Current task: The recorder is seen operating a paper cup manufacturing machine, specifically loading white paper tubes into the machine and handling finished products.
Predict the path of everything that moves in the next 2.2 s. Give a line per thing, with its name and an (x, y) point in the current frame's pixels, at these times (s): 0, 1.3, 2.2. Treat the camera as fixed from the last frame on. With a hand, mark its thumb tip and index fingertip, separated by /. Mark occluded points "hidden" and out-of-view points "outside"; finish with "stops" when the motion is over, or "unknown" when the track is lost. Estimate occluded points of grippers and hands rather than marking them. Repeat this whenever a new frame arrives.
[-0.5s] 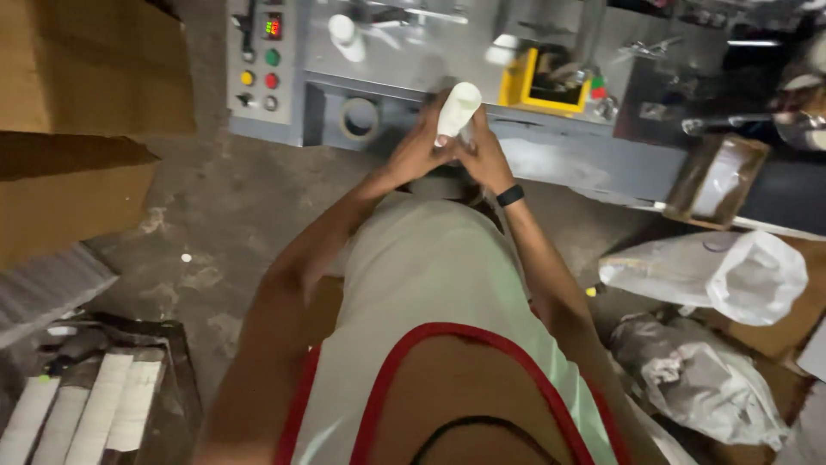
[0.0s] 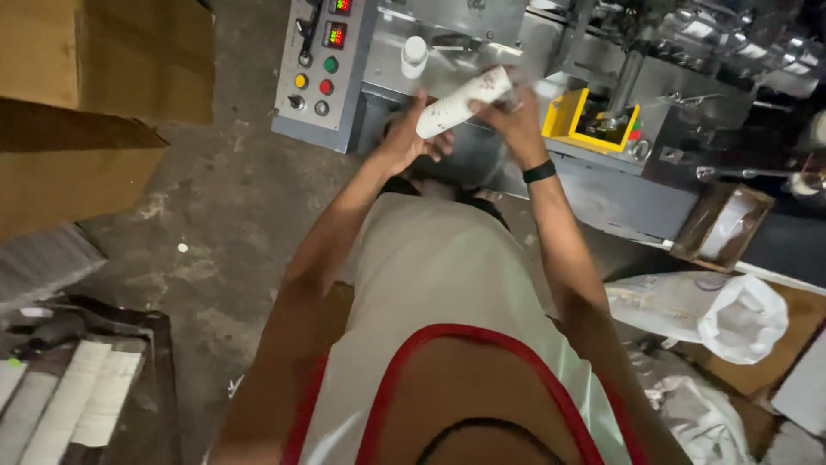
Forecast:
stack of white paper cups: (463, 102) (429, 51) (429, 51)
white printed paper cup: hidden (432, 106) (429, 41)
left hand: (422, 95)/(448, 114) (417, 95)/(437, 102) (411, 102)/(410, 92)
right hand: (467, 111)/(480, 84) (437, 112)/(442, 94) (420, 55)/(438, 25)

